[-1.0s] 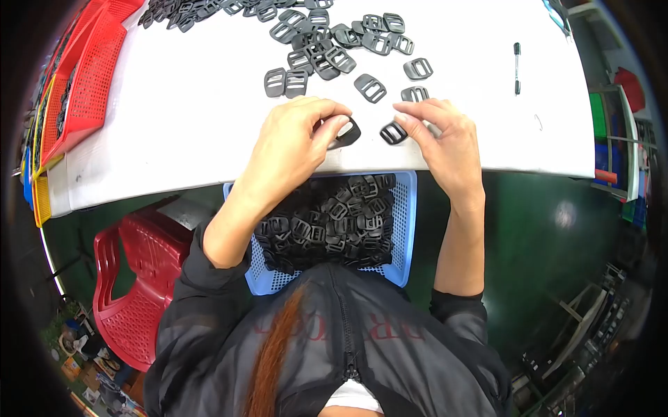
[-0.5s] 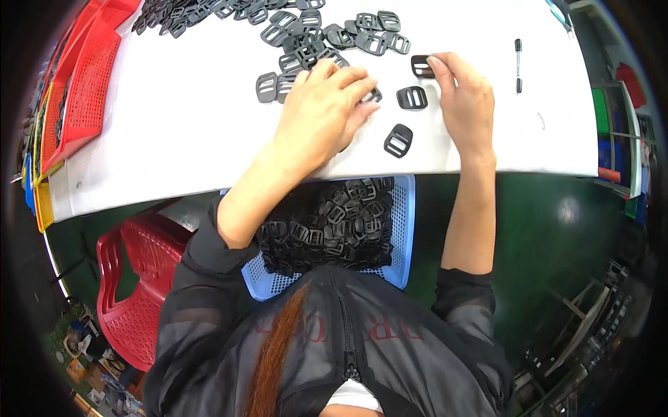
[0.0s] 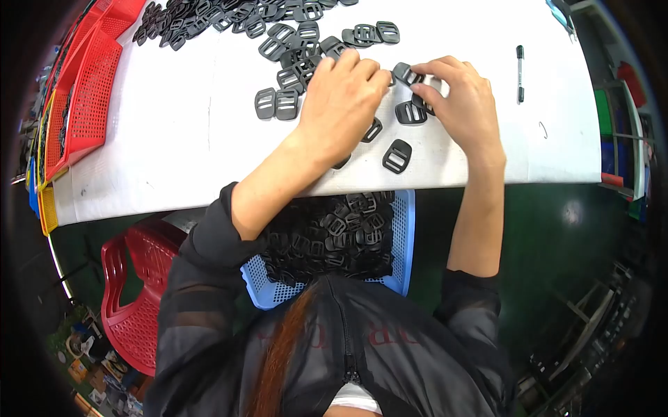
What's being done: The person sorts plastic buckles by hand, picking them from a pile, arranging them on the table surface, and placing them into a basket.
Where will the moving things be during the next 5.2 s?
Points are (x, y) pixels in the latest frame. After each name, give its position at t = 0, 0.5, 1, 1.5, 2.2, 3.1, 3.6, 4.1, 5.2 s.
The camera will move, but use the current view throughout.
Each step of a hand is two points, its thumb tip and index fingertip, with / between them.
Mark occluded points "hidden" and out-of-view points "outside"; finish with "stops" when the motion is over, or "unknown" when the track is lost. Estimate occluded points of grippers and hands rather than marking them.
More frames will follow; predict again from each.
black plastic buckle: (340, 158) (340, 158) (340, 158) (340, 158) (340, 158) (340, 158) (278, 164) hidden hidden
black plastic buckle: (397, 156) (397, 156) (397, 156) (397, 156) (397, 156) (340, 181) hidden hidden hidden
black plastic buckle: (369, 129) (369, 129) (369, 129) (369, 129) (369, 129) (329, 157) hidden hidden hidden
black plastic buckle: (410, 114) (410, 114) (410, 114) (410, 114) (410, 114) (354, 169) hidden hidden hidden
black plastic buckle: (384, 78) (396, 98) (396, 98) (395, 98) (378, 93) (353, 135) hidden hidden hidden
black plastic buckle: (387, 32) (391, 27) (385, 33) (426, 43) (423, 41) hidden hidden hidden hidden
black plastic buckle: (366, 33) (367, 32) (373, 37) (403, 41) (400, 42) hidden hidden hidden hidden
black plastic buckle: (265, 103) (265, 103) (265, 103) (265, 103) (265, 103) (265, 103) (265, 103) (259, 141) (276, 166)
black plastic buckle: (286, 104) (286, 104) (286, 104) (286, 104) (286, 104) (286, 104) (286, 104) (286, 133) (298, 165)
black plastic buckle: hidden hidden hidden hidden hidden (325, 82) (325, 82) (325, 82) (363, 125)
left hand: (380, 90)/(383, 75) (350, 43)/(348, 24) (367, 43)/(372, 31) (328, 16)/(333, 9) (319, 12)/(325, 7) (308, 5)/(312, 0) (245, 94)/(250, 79) (259, 147)/(258, 124) (306, 106)/(308, 84)
right hand: (414, 83)/(416, 70) (390, 32)/(382, 18) (382, 47)/(378, 20) (414, 100)/(413, 87) (399, 67)/(407, 36) (317, 171)/(329, 146) (265, 229)/(253, 194) (298, 175)/(281, 145) (359, 116)/(363, 103)

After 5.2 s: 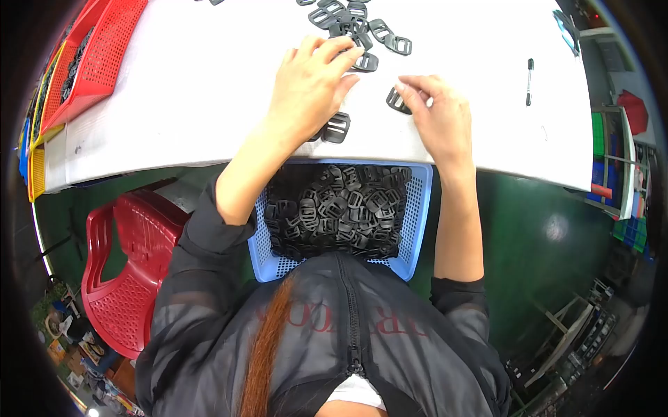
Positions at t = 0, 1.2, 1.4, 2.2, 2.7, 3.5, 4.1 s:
black plastic buckle: (364, 63) (370, 108) stops
black plastic buckle: (399, 45) (412, 43) (417, 39) (381, 65) stops
black plastic buckle: hidden (336, 51) (335, 50) (315, 75) stops
black plastic buckle: hidden (360, 51) (360, 51) (345, 35) (342, 69) stops
black plastic buckle: hidden hidden hidden hidden (340, 22) (348, 53) (348, 53)
black plastic buckle: hidden hidden hidden hidden (354, 8) (355, 10) (378, 30)
black plastic buckle: hidden hidden hidden hidden (330, 3) (328, 3) (326, 19)
left hand: (353, 73)/(360, 53) (343, 64)/(341, 37) (344, 63)/(340, 38) (341, 46)/(341, 29) (325, 31)/(320, 24) (306, 9)/(318, 3) (310, 17)/(327, 13)
right hand: (399, 90)/(403, 81) (416, 52)/(416, 48) (421, 47)/(423, 41) (371, 30)/(372, 19) (392, 29)/(393, 19) (381, 16)/(361, 11) (421, 16)/(412, 9)

